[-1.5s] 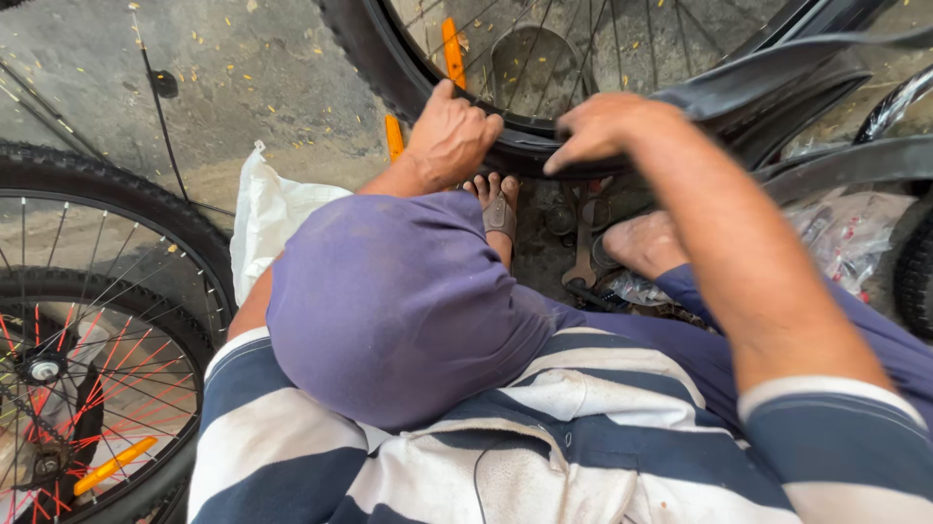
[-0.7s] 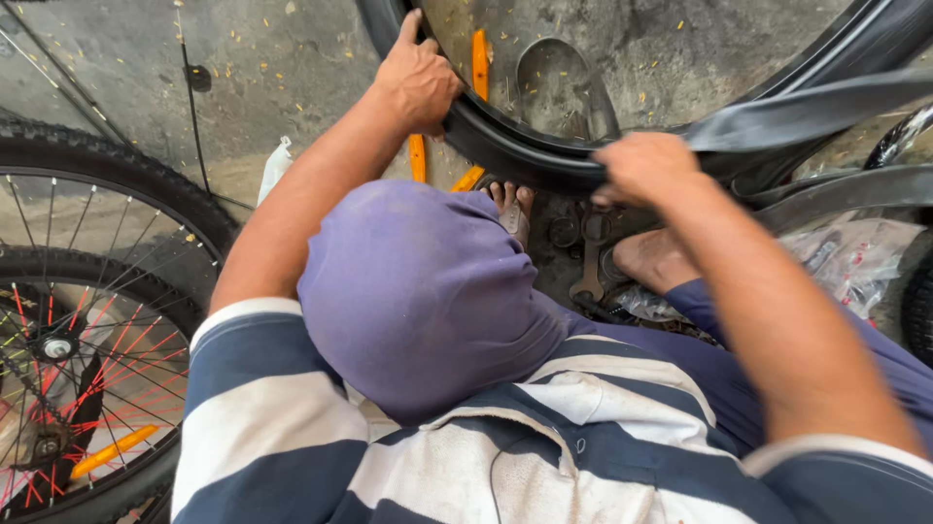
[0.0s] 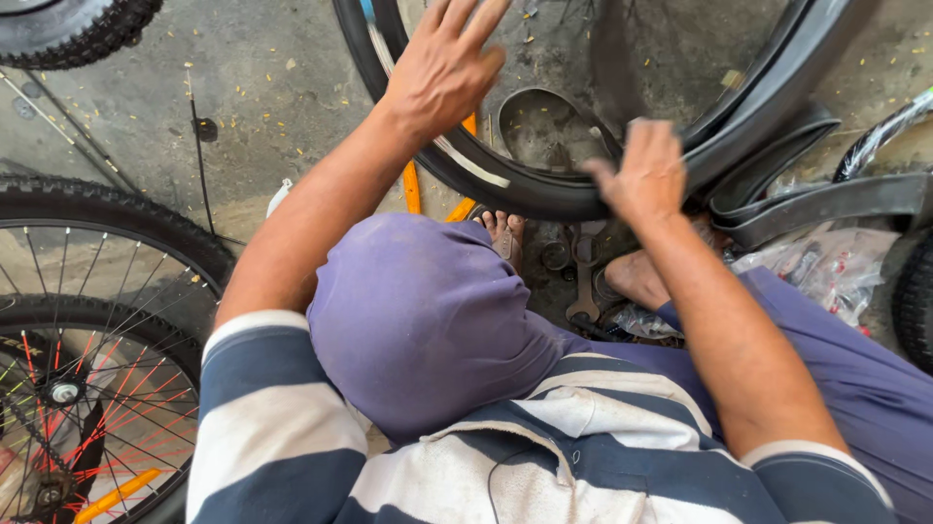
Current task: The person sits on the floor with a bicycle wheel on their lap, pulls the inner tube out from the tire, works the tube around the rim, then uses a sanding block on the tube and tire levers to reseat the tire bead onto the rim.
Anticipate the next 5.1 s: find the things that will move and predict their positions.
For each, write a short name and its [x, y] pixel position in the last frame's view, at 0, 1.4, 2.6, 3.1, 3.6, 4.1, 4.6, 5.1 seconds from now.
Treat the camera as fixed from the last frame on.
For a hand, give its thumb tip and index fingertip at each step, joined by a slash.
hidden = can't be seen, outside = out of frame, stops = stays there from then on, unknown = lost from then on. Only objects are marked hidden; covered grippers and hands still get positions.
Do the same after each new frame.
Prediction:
bicycle wheel with black knobby tire: [598, 58] [541, 62] [577, 93] [564, 114] [560, 115] [580, 108] [589, 38] [594, 16]
black rubber inner tube: [620, 80] [562, 194] [522, 145] [533, 165] [538, 193] [537, 189] hidden hidden
left hand: [489, 79]/[475, 66] [500, 197]/[500, 192] [446, 197]/[479, 143] [466, 175]/[478, 144] [476, 193]/[475, 189] [414, 182]/[436, 155] [468, 196]/[469, 187] [447, 175]/[443, 170]
right hand: [589, 168]/[631, 126] [612, 231]/[605, 186] [575, 199]/[581, 172] [590, 239]/[596, 165] [596, 245]/[591, 207] [637, 236]/[636, 198] [515, 221]/[513, 184] [537, 230]/[543, 200]

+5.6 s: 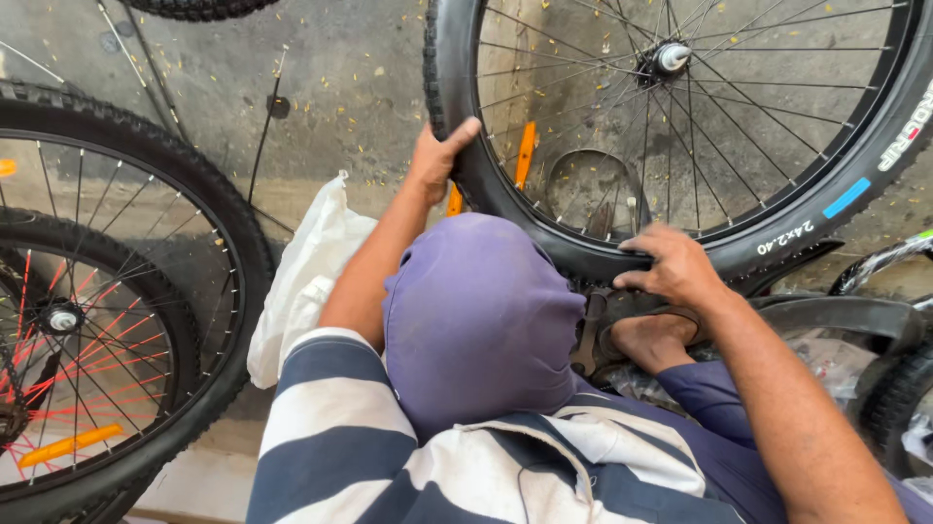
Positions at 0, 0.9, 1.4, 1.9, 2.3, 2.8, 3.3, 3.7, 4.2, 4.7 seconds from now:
bicycle wheel with black knobby tire: [668, 65] [658, 135] [646, 148] [650, 154] [660, 132] [663, 143] [666, 146] [665, 147] [674, 127] [673, 125]
left hand: [478, 119]/[468, 108] [492, 173]/[484, 153] [477, 127]/[477, 117] [475, 100]/[478, 90] [493, 141]/[529, 142] [495, 77]/[510, 88] [492, 69]/[505, 72] [497, 59]/[511, 69] [494, 70]/[460, 45] [520, 135]/[524, 119]
right hand: [618, 281]/[623, 246] [508, 193]/[522, 159] [543, 230]/[548, 214] [531, 210]/[546, 205] [524, 180]/[538, 171] [560, 200]/[558, 180] [533, 198]/[550, 181] [570, 228]/[572, 209] [548, 187]/[557, 168] [544, 192]/[557, 185]

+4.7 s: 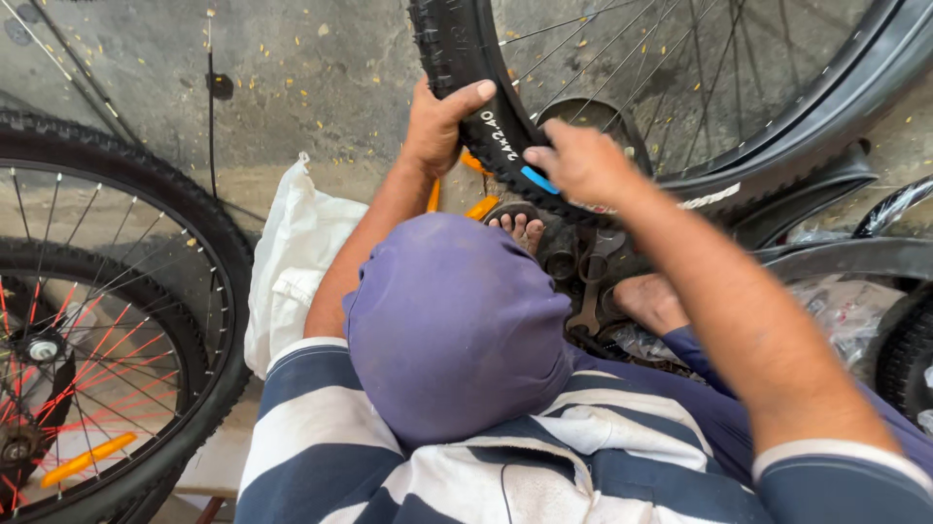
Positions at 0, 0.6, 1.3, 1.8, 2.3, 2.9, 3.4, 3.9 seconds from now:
bicycle wheel with black knobby tire: [671, 51] [666, 52] [651, 75] [662, 53] [668, 71] [676, 79] [698, 10] outside
left hand: [488, 87]/[492, 64] [489, 99]/[485, 88] [473, 82]/[470, 75] [476, 82]/[468, 63] [464, 46]/[458, 30] [471, 47]/[464, 28] [492, 83]/[490, 63] [502, 102]/[490, 83]
right hand: [525, 148]/[540, 137] [524, 150]/[527, 128] [508, 146]/[518, 132] [530, 141]/[542, 121] [531, 124]/[549, 96] [522, 125]/[541, 103] [517, 128]/[528, 113] [531, 142]/[538, 113]

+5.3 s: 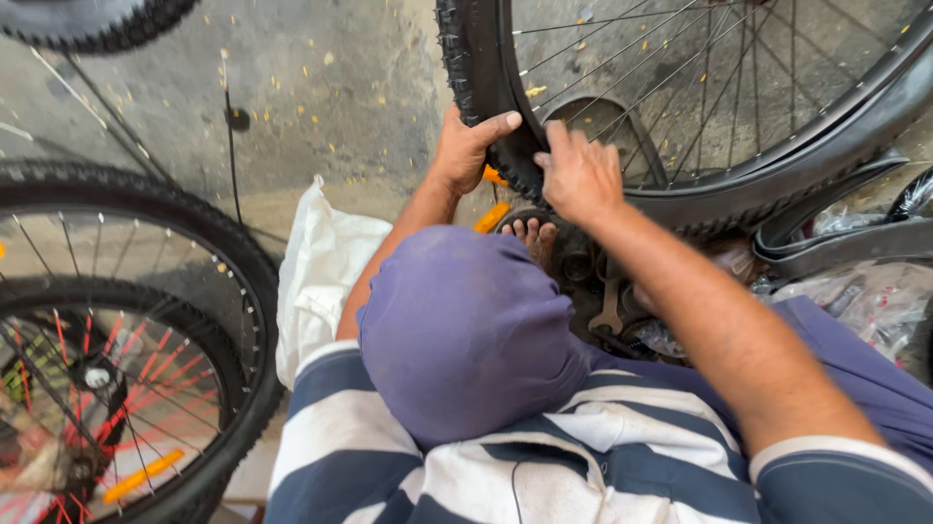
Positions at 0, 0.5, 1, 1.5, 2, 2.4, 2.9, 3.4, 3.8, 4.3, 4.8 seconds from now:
bicycle wheel with black knobby tire: [692, 58] [703, 42] [716, 35] [695, 72] [618, 131] [605, 62] outside outside [656, 39] [651, 22] [650, 24]
red-handled flat screwdriver: [627, 238] [627, 238] [627, 238] [627, 238] [627, 238] [626, 227] [732, 394] [883, 516] [648, 130] [554, 64] [485, 99]
left hand: [517, 112]/[511, 87] [528, 114]/[522, 93] [507, 62]/[478, 36] [506, 83]/[500, 65] [480, 41]/[493, 44] outside [497, 12]/outside [482, 1]/outside [479, 37]/[453, 17] [475, 73]/[466, 59] [473, 76]/[465, 54]
right hand: [538, 156]/[553, 129] [577, 154]/[572, 101] [568, 132]/[580, 94] [535, 138]/[548, 108] [625, 280]/[635, 267] [620, 245]/[627, 230] [726, 392]/[746, 372] [843, 483]/[886, 461] [663, 166]/[657, 130] [571, 90]/[560, 93] [463, 141]/[470, 146]

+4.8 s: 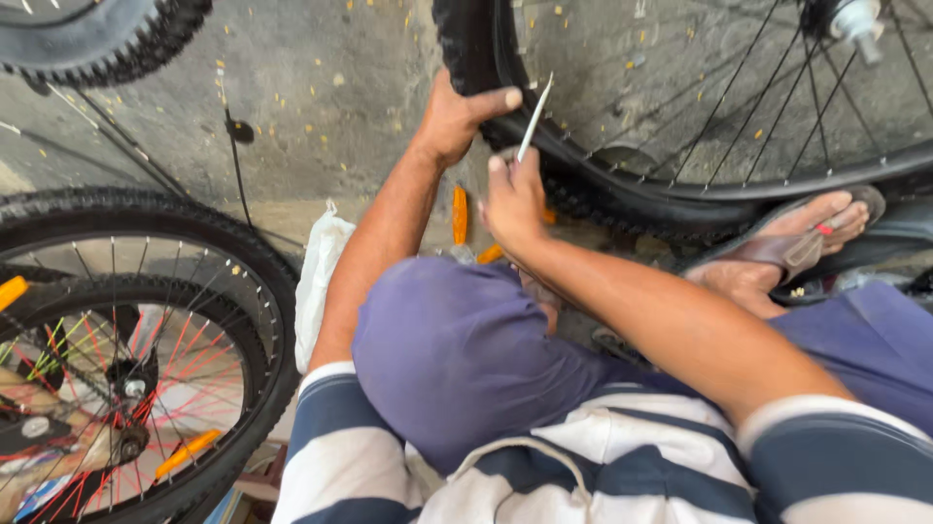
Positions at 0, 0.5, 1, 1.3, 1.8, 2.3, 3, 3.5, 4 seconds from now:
bicycle wheel with black knobby tire: [729, 65] [736, 63] [729, 79] [734, 85] [740, 82] [738, 88] [731, 99] [740, 101] [745, 96]
red-handled flat screwdriver: [526, 143] [605, 140] [490, 186] [507, 193] [641, 172] [597, 189] [518, 255] [510, 260] [657, 176]
left hand: [514, 100]/[507, 67] [513, 98]/[507, 61] [512, 86]/[463, 31] [520, 133]/[531, 82] [534, 147]/[526, 86] [538, 142]/[528, 80] [549, 145]/[532, 91] [543, 151]/[525, 99] [533, 138]/[535, 73]
right hand: [497, 166]/[503, 165] [613, 154]/[590, 140] [461, 176]/[481, 169] [478, 196]/[498, 187] [662, 185]/[651, 166] [586, 211]/[586, 216] [532, 267]/[535, 250] [538, 268]/[526, 253] [678, 201]/[663, 166]

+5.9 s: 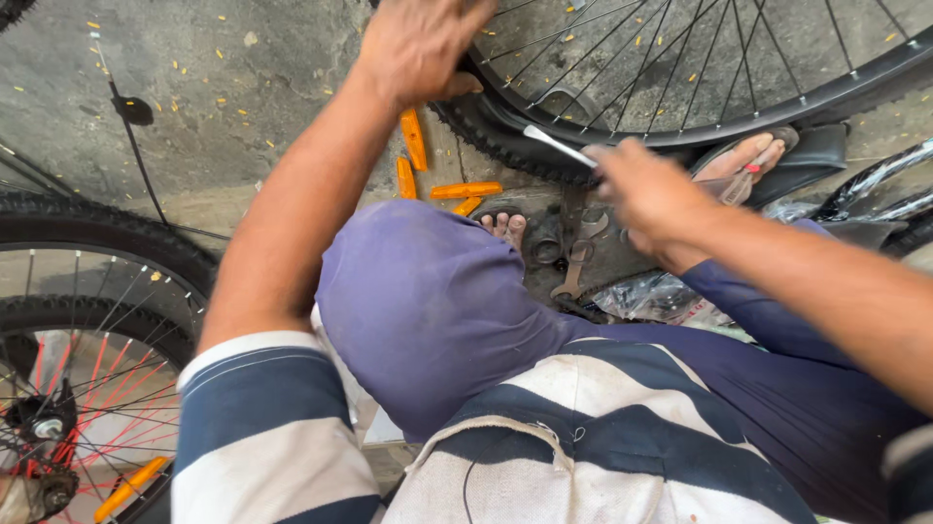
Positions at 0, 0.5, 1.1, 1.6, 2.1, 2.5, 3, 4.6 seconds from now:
bicycle wheel with black knobby tire: hidden [651, 28] [667, 46] [656, 43] [639, 80] [615, 51] outside hidden
red-handled flat screwdriver: [580, 157] [632, 121] [606, 140] [556, 199] [563, 178] [577, 196] hidden hidden
right hand: [604, 192]/[590, 155] [653, 122]/[638, 112] [615, 157]/[609, 146] [548, 218]/[555, 206] [549, 201]/[565, 195] [562, 227]/[579, 214] [566, 242]/[577, 218] unknown

